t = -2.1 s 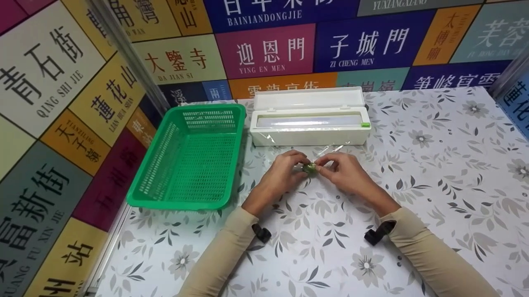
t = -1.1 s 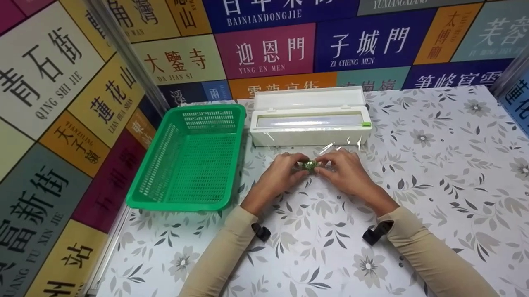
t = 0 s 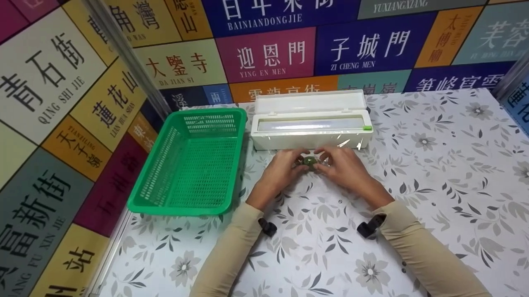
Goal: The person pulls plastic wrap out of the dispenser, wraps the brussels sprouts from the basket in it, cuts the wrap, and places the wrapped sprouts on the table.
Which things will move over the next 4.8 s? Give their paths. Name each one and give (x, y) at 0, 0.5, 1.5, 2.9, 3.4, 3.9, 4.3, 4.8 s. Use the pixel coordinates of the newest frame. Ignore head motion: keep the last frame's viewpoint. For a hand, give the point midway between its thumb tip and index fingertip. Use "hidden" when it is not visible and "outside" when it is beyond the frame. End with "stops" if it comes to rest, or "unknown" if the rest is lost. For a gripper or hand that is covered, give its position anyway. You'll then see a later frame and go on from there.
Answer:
clear plastic wrap sheet: (311, 155) (311, 155) (311, 154) (321, 157) (299, 157) stops
left hand: (312, 159) (312, 157) (309, 153) (310, 149) (343, 143) (370, 129) (369, 130) (370, 124)
right hand: (319, 157) (319, 159) (319, 154) (365, 122) (364, 127) stops

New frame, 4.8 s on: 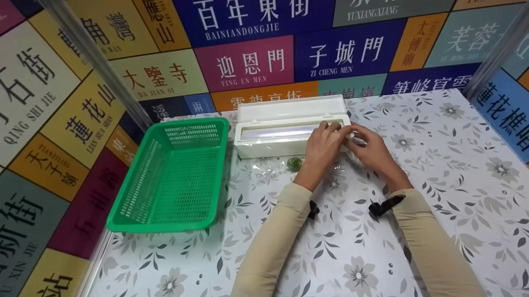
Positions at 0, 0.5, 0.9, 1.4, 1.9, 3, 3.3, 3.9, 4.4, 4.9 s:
green slide cutter: hidden hidden (331, 134) (319, 135) (308, 135) (291, 137) (289, 137) (281, 138) (269, 139) (264, 139)
left hand: (350, 128) (344, 128) (337, 130) (327, 131) (318, 131) (301, 132) (299, 132) (291, 132) (278, 134) (271, 134)

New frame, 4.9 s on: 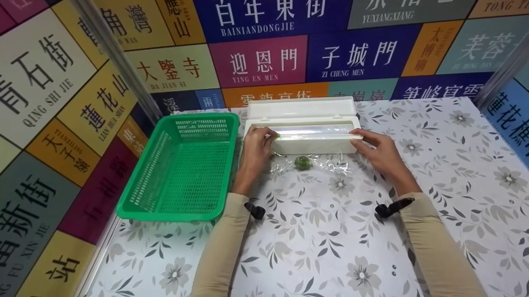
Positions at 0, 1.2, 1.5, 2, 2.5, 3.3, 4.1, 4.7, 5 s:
green slide cutter: (274, 136) (271, 137) (270, 137) (269, 137) (266, 136) (256, 136) hidden hidden hidden
left hand: (281, 131) (277, 132) (276, 132) (275, 132) (270, 132) (264, 131) (259, 130) stops

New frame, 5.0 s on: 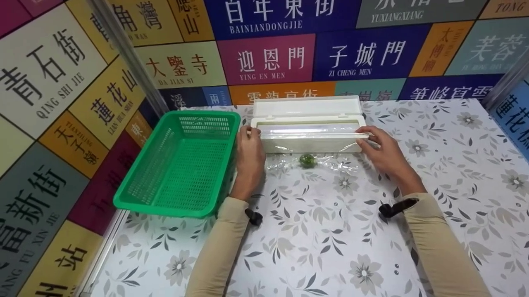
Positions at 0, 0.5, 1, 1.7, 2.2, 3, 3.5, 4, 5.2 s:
clear plastic wrap sheet: (312, 161) (312, 161) (313, 161) (312, 161) (313, 160) (313, 163) (313, 162) (314, 162) (322, 167)
left hand: (262, 129) (269, 135) (267, 136) (267, 138) (268, 146) (267, 153) (270, 153) (266, 151) (315, 161)
right hand: (361, 132) (361, 130) (362, 135) (364, 141) (364, 154) (364, 167) (361, 166) (366, 159) (344, 147)

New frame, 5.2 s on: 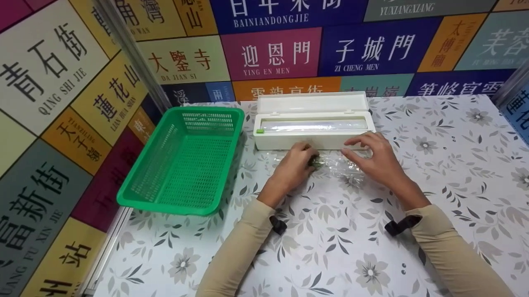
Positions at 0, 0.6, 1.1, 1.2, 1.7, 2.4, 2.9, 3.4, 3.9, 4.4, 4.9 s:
green brussels sprout: (314, 161) (314, 170) (315, 182) (317, 183) (318, 187) (320, 189) (319, 190) stops
clear plastic wrap sheet: (327, 164) (318, 171) (315, 177) (316, 179) (317, 179) (319, 179) (318, 178) (316, 178) stops
left hand: (321, 158) (317, 167) (321, 181) (321, 182) (323, 186) (326, 185) (322, 180) (318, 171) (317, 174) (319, 180) (322, 181)
right hand: (351, 144) (331, 170) (327, 184) (326, 186) (325, 186) (327, 184) (326, 182) (324, 178) (322, 182) (323, 182) (322, 178)

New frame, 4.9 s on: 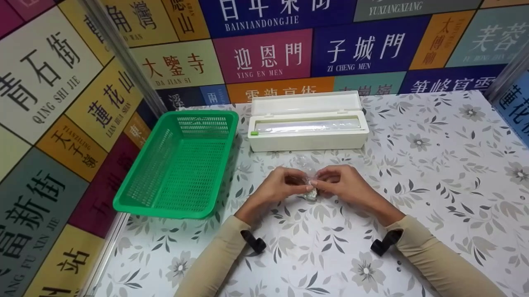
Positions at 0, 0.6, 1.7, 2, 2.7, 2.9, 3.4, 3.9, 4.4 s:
clear plastic wrap sheet: (310, 181) (311, 182) (310, 186) (311, 188) stops
left hand: (317, 181) (317, 178) (314, 180) (313, 185) (316, 186) (316, 189) (316, 189) (312, 192) (317, 185)
right hand: (317, 178) (318, 178) (316, 183) (318, 187) (320, 189) (321, 192) (321, 189) (317, 187) (321, 185)

